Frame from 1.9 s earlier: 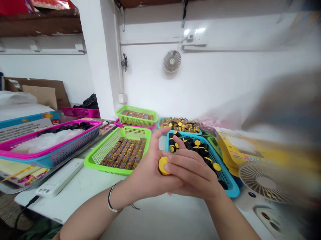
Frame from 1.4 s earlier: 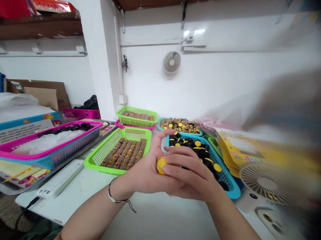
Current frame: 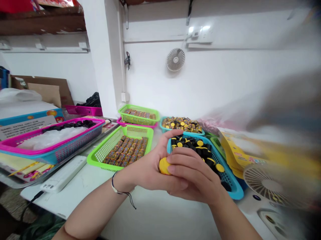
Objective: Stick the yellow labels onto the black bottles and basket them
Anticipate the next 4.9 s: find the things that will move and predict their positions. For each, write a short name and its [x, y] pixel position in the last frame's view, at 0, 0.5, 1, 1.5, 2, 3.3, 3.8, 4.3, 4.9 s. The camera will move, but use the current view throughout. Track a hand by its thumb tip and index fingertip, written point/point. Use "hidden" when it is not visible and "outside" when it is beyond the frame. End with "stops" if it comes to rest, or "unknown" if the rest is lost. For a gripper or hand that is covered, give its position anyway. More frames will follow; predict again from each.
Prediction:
black bottle with yellow cap: [165, 167] [165, 150] hidden hidden hidden hidden hidden hidden hidden
black bottle with yellow cap: hidden hidden hidden hidden hidden [204, 135] [193, 142] [181, 146] [172, 137]
yellow printed label: hidden hidden hidden hidden hidden hidden [176, 147] [172, 146] [167, 139]
left hand: [188, 188]/[183, 134] [175, 159]/[172, 134] [146, 130]/[143, 129] [147, 132]/[145, 129] [160, 190]/[165, 187] unknown
right hand: [168, 181]/[166, 171] [170, 161]/[165, 150] [185, 145]/[182, 139] [184, 163]/[178, 150] [179, 175]/[177, 168] [209, 136]/[210, 120] [197, 145]/[195, 130] [183, 153]/[184, 137] [175, 152]/[180, 133]

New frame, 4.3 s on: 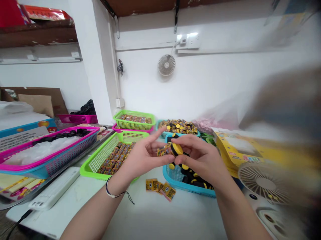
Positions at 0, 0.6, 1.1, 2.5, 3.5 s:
black bottle with yellow cap: [172, 151] [163, 142] [160, 158] [160, 166] [161, 159]
yellow printed label: [164, 151] [158, 145] [157, 162] hidden [159, 165]
left hand: [175, 158]/[167, 128] [170, 148]/[140, 116] [175, 168]/[165, 130] [179, 182]/[161, 130] [174, 170]/[165, 133]
right hand: [174, 158]/[174, 142] [167, 158]/[169, 138] [162, 166]/[157, 153] [164, 183]/[159, 170] [163, 173]/[161, 159]

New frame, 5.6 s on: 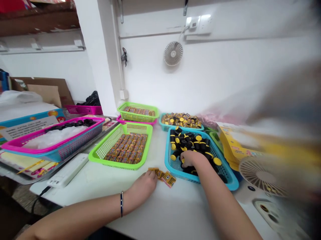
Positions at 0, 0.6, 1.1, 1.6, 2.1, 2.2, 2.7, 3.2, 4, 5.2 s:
black bottle with yellow cap: hidden [184, 151] [202, 125] [192, 132] [174, 138] [173, 138] [177, 142] [166, 134] [159, 147] [158, 143]
yellow printed label: hidden [153, 172] [177, 137] [176, 139] [167, 140] [167, 140] [174, 148] [163, 137] hidden hidden
right hand: [181, 165]/[182, 161] [181, 154]/[180, 149] [204, 129]/[206, 119] [201, 126]/[194, 122] [176, 144]/[178, 131] [174, 145]/[176, 132] [186, 140]/[175, 125] [167, 145]/[165, 129] [163, 156]/[159, 148] [162, 153]/[155, 142]

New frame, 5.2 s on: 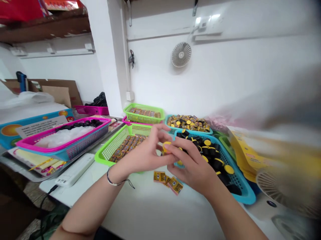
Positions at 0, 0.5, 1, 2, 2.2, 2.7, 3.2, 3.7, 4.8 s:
black bottle with yellow cap: hidden hidden hidden [184, 152] [191, 140] [196, 131] [192, 136] [182, 143] [168, 144]
yellow printed label: hidden hidden hidden hidden hidden [179, 139] [181, 141] [174, 145] hidden
left hand: [177, 159]/[174, 132] [139, 124]/[137, 122] [141, 128]/[139, 125] [158, 182]/[161, 189] [162, 177]/[169, 173] [184, 140]/[180, 126] [180, 141]/[178, 117] [186, 152]/[177, 116] [180, 152]/[174, 122]
right hand: [171, 159]/[164, 147] [188, 142]/[187, 132] [193, 141]/[191, 139] [178, 156]/[178, 151] [183, 141]/[184, 138] [197, 130]/[196, 122] [194, 132]/[190, 125] [177, 146]/[186, 141] [169, 154]/[165, 143]

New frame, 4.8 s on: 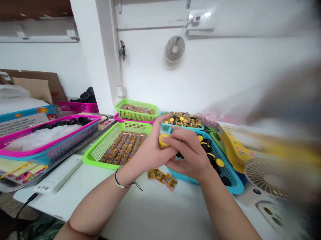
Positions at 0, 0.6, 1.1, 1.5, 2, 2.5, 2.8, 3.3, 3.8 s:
black bottle with yellow cap: [164, 141] [164, 145] [162, 150] [163, 146] stops
left hand: [177, 150]/[169, 118] [179, 152]/[175, 118] [177, 159]/[176, 116] [177, 154]/[172, 115] [174, 151]/[171, 116] [177, 150]/[172, 116] [175, 152]/[172, 116] stops
right hand: [165, 152]/[162, 141] [165, 158]/[164, 144] [162, 165]/[163, 151] [163, 159]/[162, 147] [162, 157]/[162, 143] [161, 158]/[164, 141] [164, 156]/[162, 144] stops

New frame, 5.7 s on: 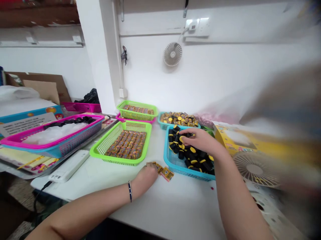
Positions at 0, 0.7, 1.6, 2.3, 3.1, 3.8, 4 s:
black bottle with yellow cap: [183, 139] [190, 135] [189, 125] [172, 137] [169, 135] [162, 140] [160, 140]
yellow printed label: hidden [152, 162] [169, 131] [164, 139] [166, 136] [161, 144] [158, 144]
left hand: [153, 170]/[156, 172] [152, 168]/[154, 175] [166, 137]/[159, 110] [172, 145]/[153, 106] [175, 143]/[151, 108] [173, 148]/[166, 123] [172, 150]/[163, 119]
right hand: [181, 138]/[178, 134] [190, 129]/[185, 130] [193, 126]/[194, 117] [174, 146]/[175, 133] [186, 128]/[182, 131] [161, 151]/[161, 136] [161, 150]/[158, 139]

